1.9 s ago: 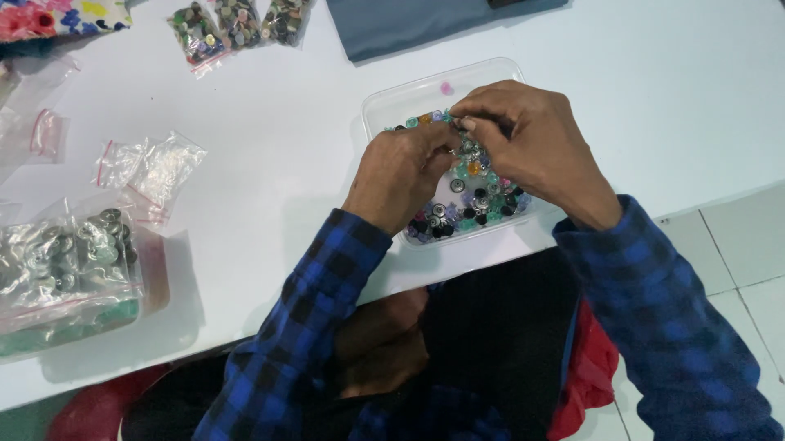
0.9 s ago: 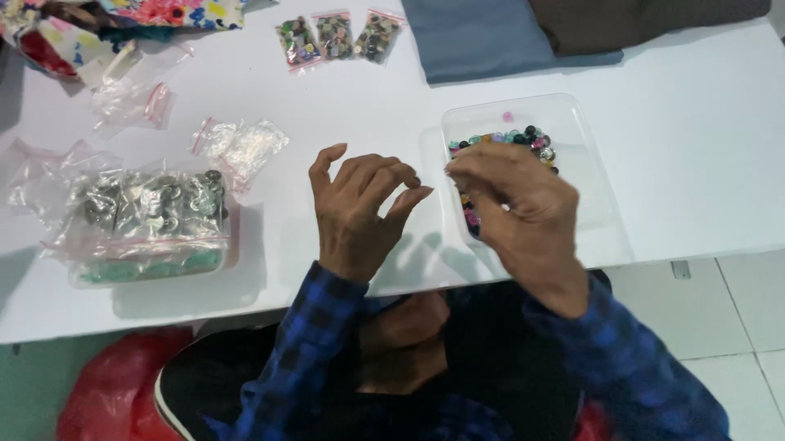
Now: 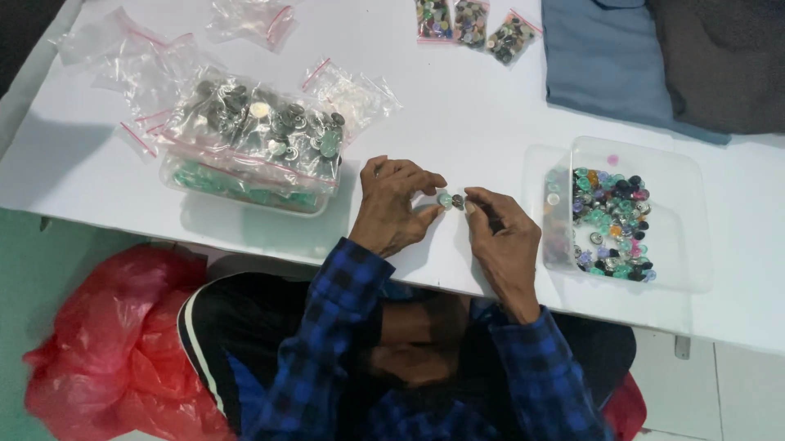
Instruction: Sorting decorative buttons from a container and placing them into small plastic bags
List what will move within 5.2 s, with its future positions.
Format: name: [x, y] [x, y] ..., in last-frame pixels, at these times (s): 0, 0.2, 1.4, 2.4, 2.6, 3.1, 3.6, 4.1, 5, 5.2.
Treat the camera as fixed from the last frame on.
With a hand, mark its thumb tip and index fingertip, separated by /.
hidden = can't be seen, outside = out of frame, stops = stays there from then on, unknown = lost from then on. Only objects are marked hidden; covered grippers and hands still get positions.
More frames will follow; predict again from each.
dark round metallic button: hidden hidden hidden hidden hidden hidden hidden hidden [438, 227] [439, 210]
silver round button: hidden hidden hidden hidden hidden hidden hidden hidden [463, 231] [454, 214]
left hand: [445, 210]/[444, 187] [444, 207]/[444, 188] [597, 197]/[620, 190] [581, 202]/[586, 201] [571, 205]/[576, 204] [588, 203]/[596, 203] [592, 189]/[617, 174] [596, 190]/[609, 189] [436, 238]/[440, 229] [441, 224]/[445, 209]
right hand: [472, 204]/[467, 191] [467, 201]/[462, 192] [589, 208]/[574, 202] [621, 220]/[600, 209] [616, 225]/[598, 208] [620, 224]/[605, 213] [639, 221]/[633, 213] [619, 211]/[617, 205] [470, 236]/[471, 231] [462, 225]/[468, 210]

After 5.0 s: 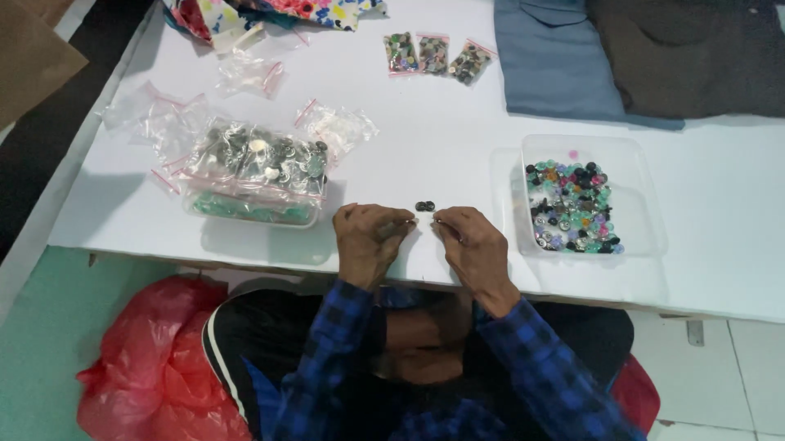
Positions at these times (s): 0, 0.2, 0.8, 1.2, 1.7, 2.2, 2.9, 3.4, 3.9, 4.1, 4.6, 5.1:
dark round metallic button: [413, 220] [416, 207] [426, 210] stops
left hand: [409, 228]/[411, 219] [415, 218]/[416, 203] [427, 223]/[418, 199] [527, 201]/[531, 182] [541, 183]/[554, 171] [532, 173]/[553, 160] [532, 173]/[556, 162] [532, 174]/[557, 171] [536, 176]/[562, 161] [542, 177]/[565, 157] [559, 178]/[561, 175] [544, 175]/[551, 174]
right hand: [437, 223]/[437, 217] [431, 216]/[434, 202] [437, 223]/[450, 193] [586, 202]/[589, 193] [602, 206]/[576, 199] [577, 191]/[562, 179] [569, 168]/[564, 166] [571, 175]/[561, 175] [575, 173]/[563, 175] [587, 172]/[571, 171] [600, 162]/[580, 153] [598, 173]/[582, 168]

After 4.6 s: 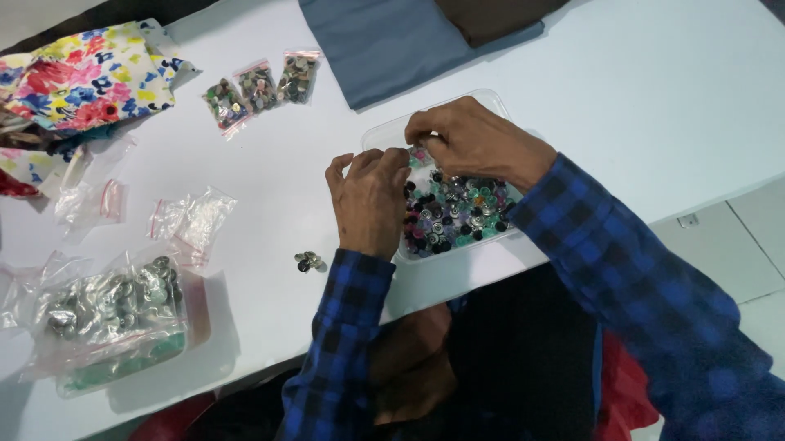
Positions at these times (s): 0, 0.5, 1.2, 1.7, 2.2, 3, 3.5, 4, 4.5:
small dark metallic button: hidden hidden hidden hidden hidden [277, 289] [288, 276] stops
small dark metallic button: hidden hidden hidden hidden hidden [298, 287] [307, 275] [308, 266] [306, 265]
left hand: [406, 170]/[405, 166] [395, 170]/[400, 166] [395, 169]/[399, 166] [396, 173]/[404, 165] [391, 171]/[406, 151] [268, 303]/[260, 300] [278, 293]/[271, 285] [280, 295]/[264, 283] [284, 291]/[274, 277]
right hand: [428, 138]/[405, 138] [440, 146]/[429, 144] [439, 149]/[437, 149] [428, 164]/[432, 160] [424, 149]/[414, 144] [291, 295]/[281, 299] [298, 284]/[296, 266] [299, 284]/[297, 255] [299, 285]/[285, 253]

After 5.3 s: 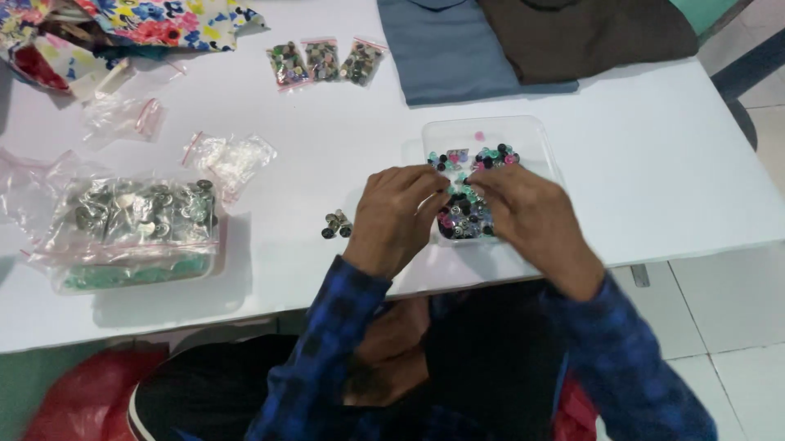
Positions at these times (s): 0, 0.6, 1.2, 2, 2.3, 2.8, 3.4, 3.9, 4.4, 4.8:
left hand: [447, 196]/[446, 181] [446, 164]/[473, 153] [446, 165]/[474, 146] [447, 163]/[469, 146] [451, 167]/[472, 150] [451, 167]/[473, 148] [455, 167]/[472, 154] [476, 171]/[482, 162] [475, 164]/[480, 162] [471, 169]/[474, 167]
right hand: [480, 186]/[469, 177] [509, 162]/[500, 166] [496, 182]/[475, 180] [495, 187]/[486, 187] [486, 185]/[475, 185] [493, 191]/[482, 195] [493, 185]/[485, 189] [496, 169]/[489, 159] [512, 165]/[503, 160] [507, 179]/[497, 178]

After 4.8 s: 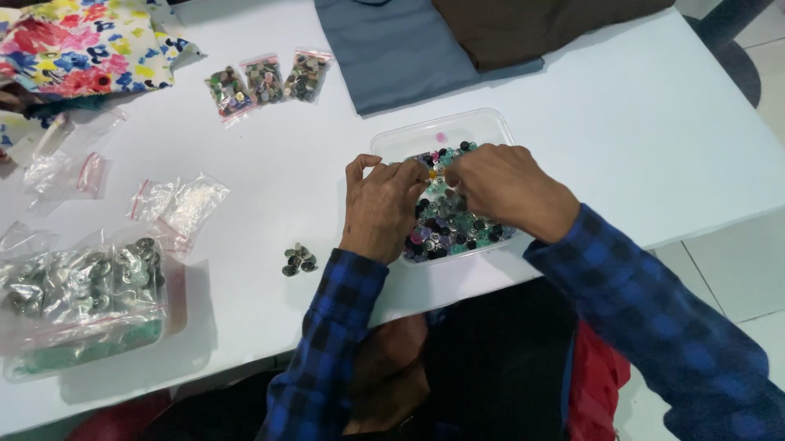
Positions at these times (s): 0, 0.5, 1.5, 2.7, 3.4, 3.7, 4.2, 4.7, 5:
small shiny button: hidden hidden hidden [274, 290] [281, 274] [275, 281] hidden hidden hidden
small shiny button: hidden hidden hidden [280, 291] [287, 272] [286, 276] hidden hidden hidden
left hand: [425, 183]/[426, 180] [421, 181]/[424, 178] [416, 183]/[423, 178] [264, 291]/[263, 287] [282, 278]/[273, 259] [279, 287]/[264, 266] [256, 281]/[247, 260] [253, 284]/[243, 257] [254, 276]/[247, 254]
right hand: [468, 186]/[459, 185] [445, 187]/[438, 179] [448, 178]/[441, 174] [287, 294]/[276, 293] [284, 289]/[276, 244] [290, 288]/[282, 236] [247, 254]/[237, 246] [183, 198]/[183, 187] [172, 172]/[171, 165]

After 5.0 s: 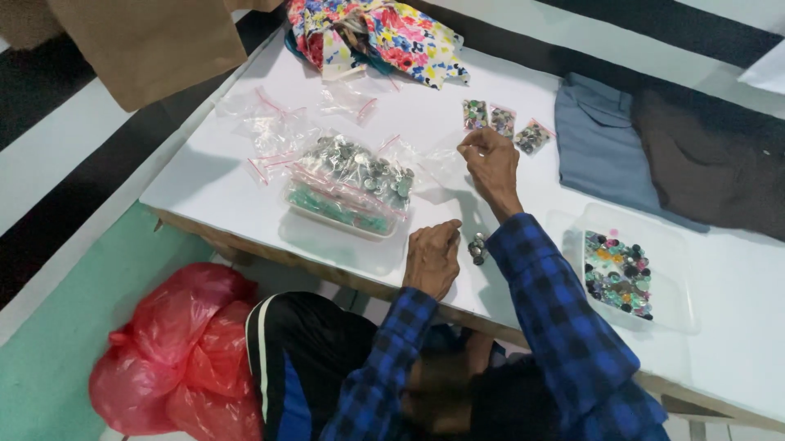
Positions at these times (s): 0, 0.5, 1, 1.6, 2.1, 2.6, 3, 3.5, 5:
small clear zip bag: [444, 162] [536, 172] [563, 183] [518, 212] [538, 218] [539, 243] [530, 257] [491, 261] [466, 231]
left hand: [453, 242]/[462, 225] [520, 188]/[516, 184] [560, 204]/[555, 210] [505, 218]/[503, 213] [511, 229]/[508, 226] [537, 261]/[552, 215] [524, 274]/[520, 261] [493, 264]/[488, 254] [465, 238]/[466, 214]
right hand: [461, 147]/[463, 143] [569, 171]/[588, 153] [569, 195]/[581, 174] [535, 228]/[522, 224] [551, 235]/[543, 234] [557, 254]/[547, 253] [547, 274]/[540, 271] [511, 263]/[502, 254] [505, 236]/[493, 242]

